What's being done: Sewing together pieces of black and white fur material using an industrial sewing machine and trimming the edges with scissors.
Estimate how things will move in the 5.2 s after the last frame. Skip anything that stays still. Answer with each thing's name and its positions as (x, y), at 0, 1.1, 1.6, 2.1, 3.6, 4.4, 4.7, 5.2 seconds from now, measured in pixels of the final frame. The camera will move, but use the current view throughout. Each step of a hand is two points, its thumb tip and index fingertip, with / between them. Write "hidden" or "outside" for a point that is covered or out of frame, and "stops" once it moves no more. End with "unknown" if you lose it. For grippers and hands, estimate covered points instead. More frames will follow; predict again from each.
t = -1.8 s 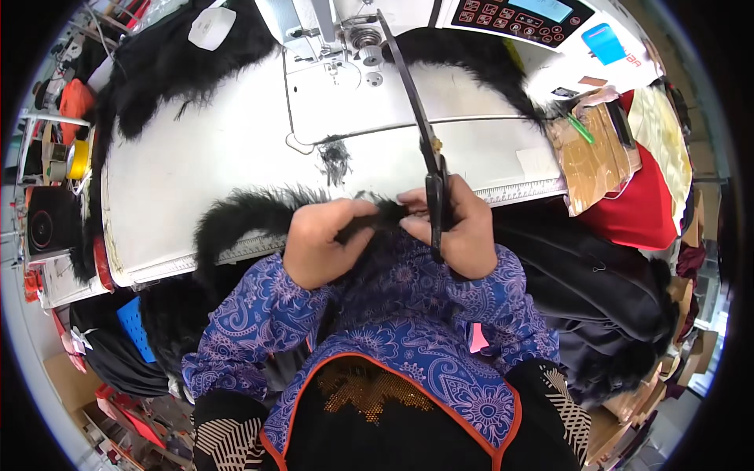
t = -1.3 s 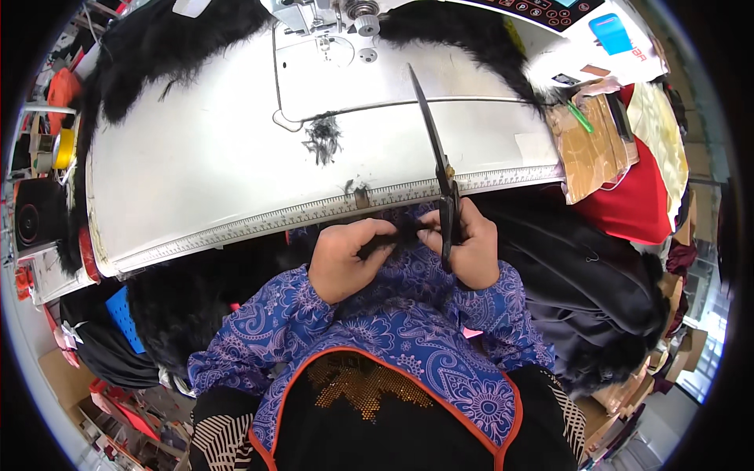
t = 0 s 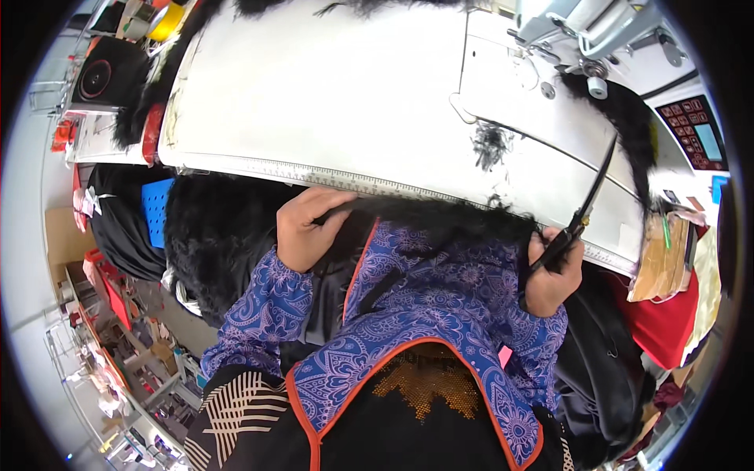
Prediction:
large black tailor's scissors: (581, 215) (702, 217) (562, 235) (565, 208) (629, 159) stops
black fur strip: (436, 219) (587, 150) (590, 142) (595, 154) hidden hidden hidden hidden
small black fur offcut: hidden hidden hidden hidden (359, 93) (368, 102) (368, 103) (163, 118)
left hand: (345, 210)/(352, 193) (517, 114)/(516, 104) (522, 108)/(518, 99) (517, 121)/(518, 113) (353, 82)/(372, 68) (370, 96)/(378, 92) (371, 98)/(375, 90) (170, 111)/(164, 108)
right hand: (534, 237)/(549, 234) (667, 217)/(679, 221) (544, 294)/(548, 293) (548, 249)/(545, 263) (391, 117)/(392, 99) (405, 127)/(415, 121) (403, 127)/(413, 116) (478, 225)/(467, 209)

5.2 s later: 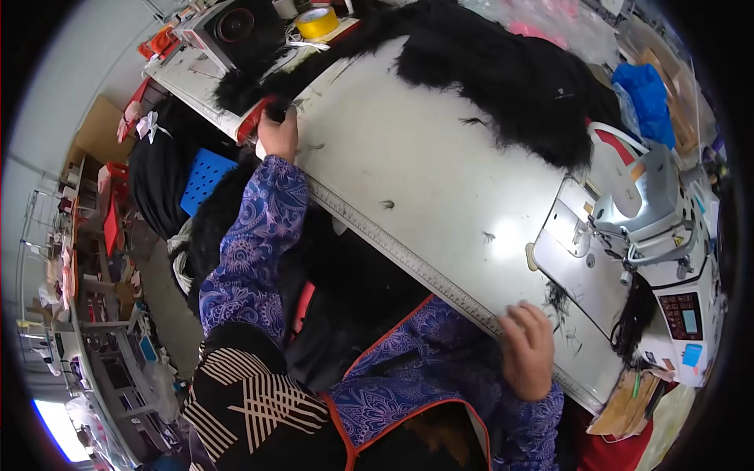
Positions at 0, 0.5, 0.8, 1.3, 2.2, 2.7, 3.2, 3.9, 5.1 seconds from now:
short black fur piece: (236, 91) (237, 86) (257, 70) (487, 233) (521, 295) (498, 281) (501, 278) (499, 280) (527, 282)
short black fur piece: hidden hidden hidden hidden hidden hidden hidden (277, 69) (471, 144)
long black fur strip: (336, 53) (336, 53) (336, 53) (336, 53) (365, 35) stops
left hand: (289, 108)/(283, 101) (259, 99)/(254, 92) (257, 58)/(258, 63) (478, 238)/(480, 232) (326, 54)/(320, 51) (313, 70)/(293, 64) (297, 14)/(291, 17) (277, 75)/(280, 64) (452, 153)/(463, 140)
right hand: (503, 341)/(502, 327) (533, 316)/(553, 289) (534, 317)/(550, 292) (505, 262)/(513, 239) (528, 273)/(525, 262) (513, 276)/(517, 266) (513, 275)/(518, 268) (515, 272)/(521, 265) (533, 276)/(540, 265)

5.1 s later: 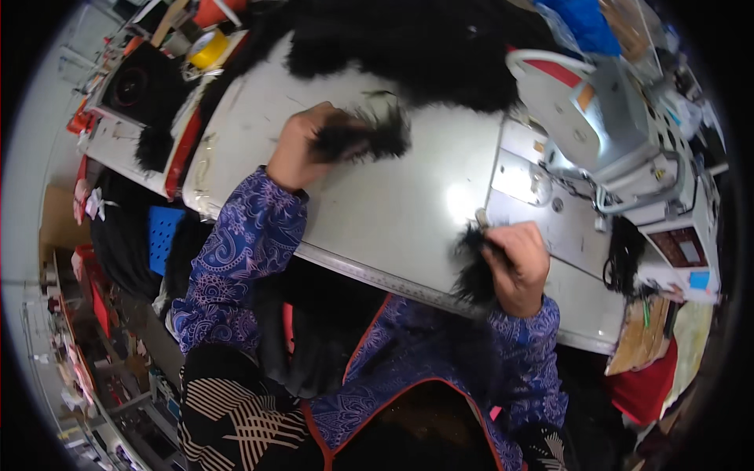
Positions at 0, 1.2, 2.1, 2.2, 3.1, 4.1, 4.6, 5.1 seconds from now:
short black fur piece: (477, 265) (527, 224) (524, 238) (526, 238) (524, 235) (517, 235) (523, 228) (541, 233)
short black fur piece: (359, 137) (495, 221) (236, 118) stops
medium black fur strip with ragged end: hidden hidden (153, 132) (175, 121) (144, 63) (427, 189) (429, 182) (412, 165)
left hand: (359, 144)/(365, 126) (485, 220)/(502, 208) (148, 161)/(139, 159) (171, 147)/(164, 147) (123, 37)/(138, 38) (491, 232)/(501, 221) (496, 222)/(504, 210) (435, 148)/(430, 120)
right hand: (489, 246)/(493, 234) (529, 237)/(534, 222) (532, 245)/(532, 235) (534, 247)/(535, 235) (530, 243)/(531, 234) (512, 241)/(518, 228) (525, 234)/(528, 223) (546, 235)/(551, 227)

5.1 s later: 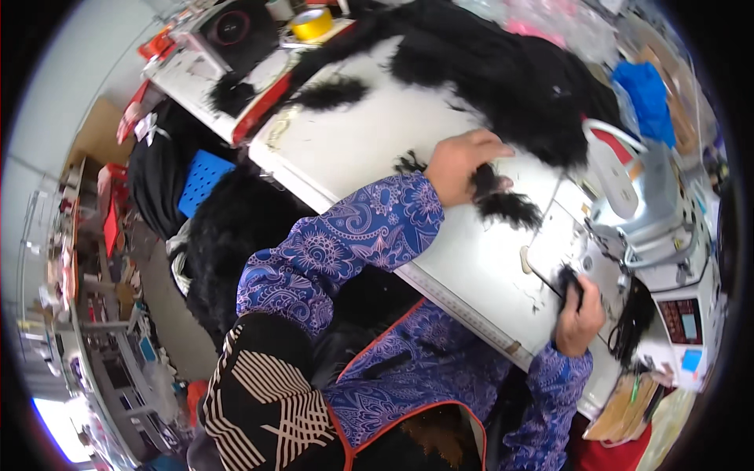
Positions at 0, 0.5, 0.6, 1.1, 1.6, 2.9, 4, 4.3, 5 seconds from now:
short black fur piece: (569, 283) (543, 254) (541, 253) (520, 244) (520, 245) hidden (452, 151) stops
medium black fur strip with ragged end: (481, 188) (430, 165) (430, 165) (447, 185) (367, 132) stops
long black fur strip: (336, 49) (336, 49) (336, 49) (336, 49) (363, 40) outside (524, 350) (552, 308) (463, 322)
left hand: (506, 179)/(510, 154) (321, 93)/(328, 79) (294, 90)/(300, 75) (435, 188)/(446, 171) (352, 62)/(357, 45) unknown
right hand: (573, 286)/(579, 279) (539, 272)/(537, 249) (537, 272)/(533, 247) (516, 268)/(508, 240) (516, 272)/(508, 248) (428, 172)/(608, 30) (619, 338)/(631, 334) (486, 374)/(486, 346) (494, 369)/(500, 361)

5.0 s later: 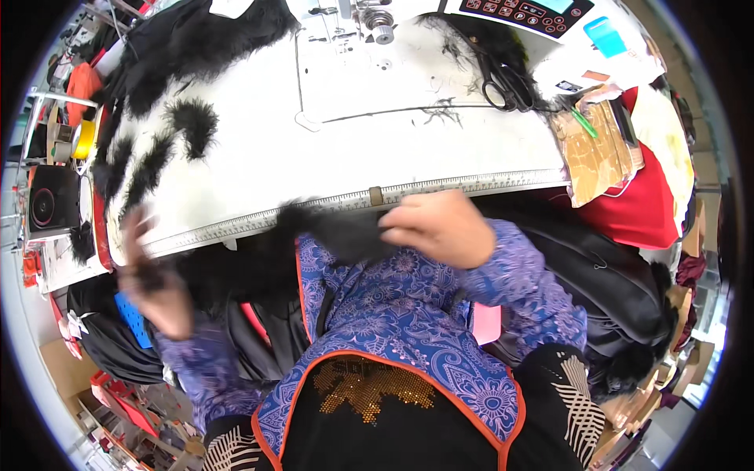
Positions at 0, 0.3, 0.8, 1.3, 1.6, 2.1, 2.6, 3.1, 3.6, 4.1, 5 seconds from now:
large black tailor's scissors: (497, 78) (497, 78) (491, 67) (540, 167) (512, 185) (474, 165) (444, 158) (469, 156) (471, 158) (527, 130) (423, 178)
long black fur strip: (295, 230) (369, 218) (365, 170) (395, 195) (417, 234) (397, 224) (353, 222) (297, 224) (284, 226) (306, 167) (380, 106)
left hand: (159, 241)/(141, 207) (354, 225)/(358, 213) (339, 194)/(332, 178) (371, 208)/(367, 202) (387, 236)/(385, 227) (362, 236)/(359, 227) (322, 231)/(316, 218) (252, 244)/(247, 232) (235, 243)/(228, 235) (248, 181)/(244, 168) (364, 103)/(355, 100)
right hand: (393, 235)/(393, 223) (427, 187)/(421, 176) (507, 94)/(515, 78) (508, 227)/(516, 202) (463, 237)/(481, 222) (450, 214)/(465, 204) (429, 200)/(445, 189) (441, 196)/(454, 186) (442, 197)/(455, 187) (494, 152)/(510, 146) (437, 222)/(440, 234)

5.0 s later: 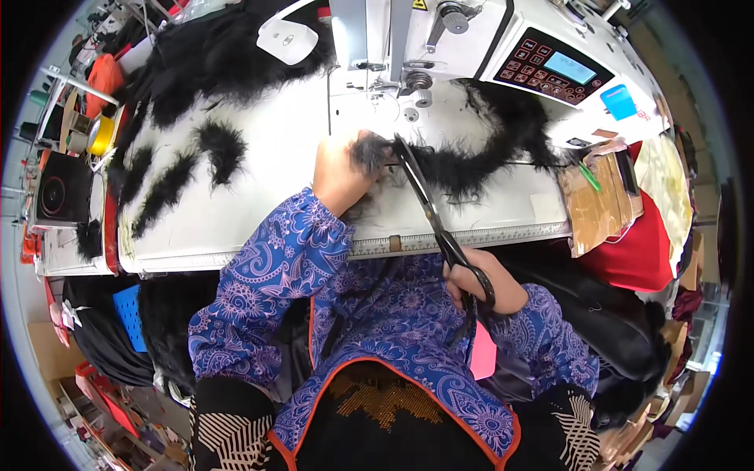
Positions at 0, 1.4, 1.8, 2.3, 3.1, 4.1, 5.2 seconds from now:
large black tailor's scissors: (438, 230) (529, 213) (537, 173) (455, 235) (462, 212) (482, 210) (563, 179)
long black fur strip: (406, 162) (322, 221) (334, 228) (398, 269) (401, 267) (327, 264) (444, 127)
left hand: (388, 151)/(380, 147) (337, 186)/(334, 173) (350, 209)/(343, 196) (423, 277)/(422, 258) (389, 274)/(388, 260) (247, 275)/(247, 261) (398, 149)/(385, 131)
right hand: (448, 270)/(448, 279) (562, 247)/(571, 222) (546, 216)/(562, 192) (433, 279)/(441, 258) (441, 256)/(454, 245) (455, 247)/(463, 235) (537, 222)/(559, 199)

